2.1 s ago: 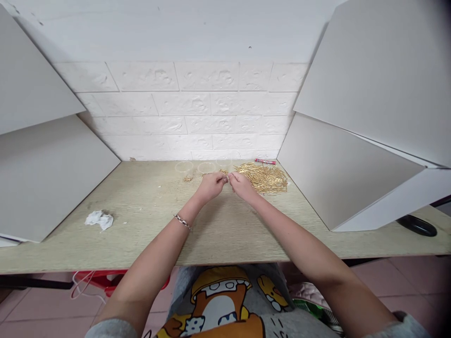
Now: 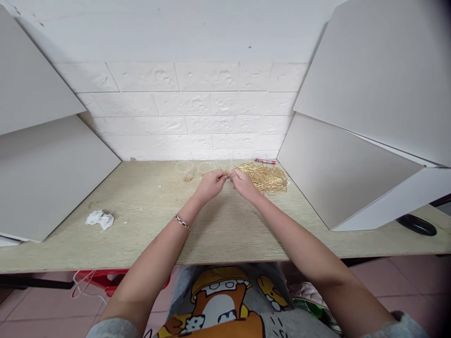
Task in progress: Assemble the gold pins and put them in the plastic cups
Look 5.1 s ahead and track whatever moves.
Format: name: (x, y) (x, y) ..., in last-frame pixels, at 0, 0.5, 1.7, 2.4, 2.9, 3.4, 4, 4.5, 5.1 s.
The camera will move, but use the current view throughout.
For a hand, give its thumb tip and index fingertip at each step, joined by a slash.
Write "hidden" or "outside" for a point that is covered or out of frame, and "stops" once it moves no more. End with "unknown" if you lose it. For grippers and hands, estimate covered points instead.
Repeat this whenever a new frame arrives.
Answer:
bunch of gold pins on a loop: (227, 174) (224, 173) (207, 180) stops
left hand: (227, 177)/(229, 182) (214, 165)/(217, 168) (194, 161)/(197, 162) (191, 160)/(196, 162) (192, 161)/(197, 163) (194, 160)/(198, 163) (194, 160)/(199, 163) (200, 162)/(204, 164) (202, 163)/(206, 166)
right hand: (230, 172)/(231, 181) (230, 169)/(230, 176) (198, 166)/(203, 168) unknown

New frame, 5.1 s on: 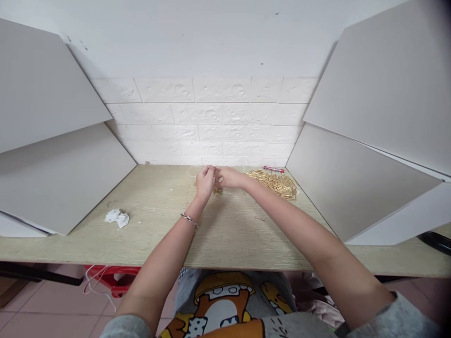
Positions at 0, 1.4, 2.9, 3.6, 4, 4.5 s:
bunch of gold pins on a loop: (217, 187) (232, 179) stops
left hand: (213, 168)/(217, 171) (229, 170)/(233, 171) (234, 176)/(236, 178) (234, 177)/(235, 180) (234, 178)/(236, 182) (234, 179)/(236, 185)

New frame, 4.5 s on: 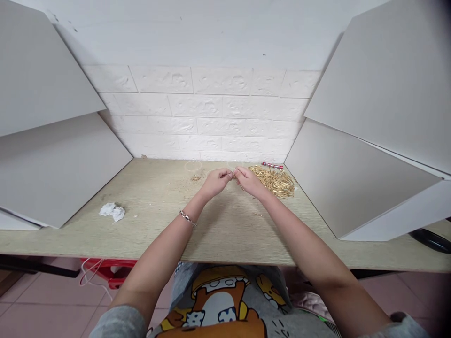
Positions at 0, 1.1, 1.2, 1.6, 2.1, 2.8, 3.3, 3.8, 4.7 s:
bunch of gold pins on a loop: (233, 176) (234, 175) (234, 175) (235, 175) (235, 177) (234, 177) (233, 175) (234, 178) (216, 185)
left hand: (232, 174)/(234, 180) (234, 173)/(237, 178) (235, 172)/(238, 178) (235, 174)/(238, 179) (231, 176)/(233, 181) (230, 175)/(233, 180) (230, 174)/(233, 179) (230, 174)/(232, 179) (210, 157)/(213, 159)
right hand: (234, 171)/(236, 179) (236, 168)/(238, 175) (236, 168)/(239, 174) (235, 169)/(238, 177) (234, 172)/(238, 180) (234, 170)/(235, 177) (233, 170)/(234, 178) (234, 171)/(237, 178) (218, 169)/(216, 169)

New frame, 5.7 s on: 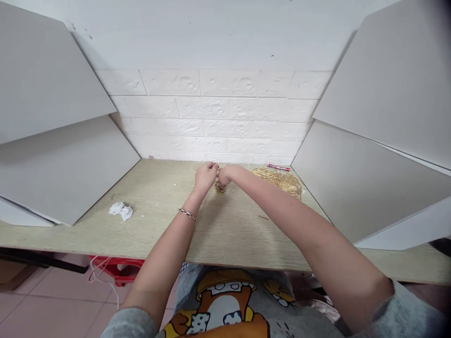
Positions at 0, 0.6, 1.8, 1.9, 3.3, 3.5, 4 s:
bunch of gold pins on a loop: (220, 187) (220, 189) (222, 189) (223, 189) (239, 176) stops
left hand: (216, 166)/(219, 169) (218, 167)/(221, 171) (226, 166)/(229, 168) (227, 166)/(230, 168) (235, 172)/(238, 177) stops
right hand: (223, 191)/(217, 182) (225, 193)/(222, 186) (229, 168)/(228, 170) (229, 168)/(229, 169) (239, 163)/(242, 176) stops

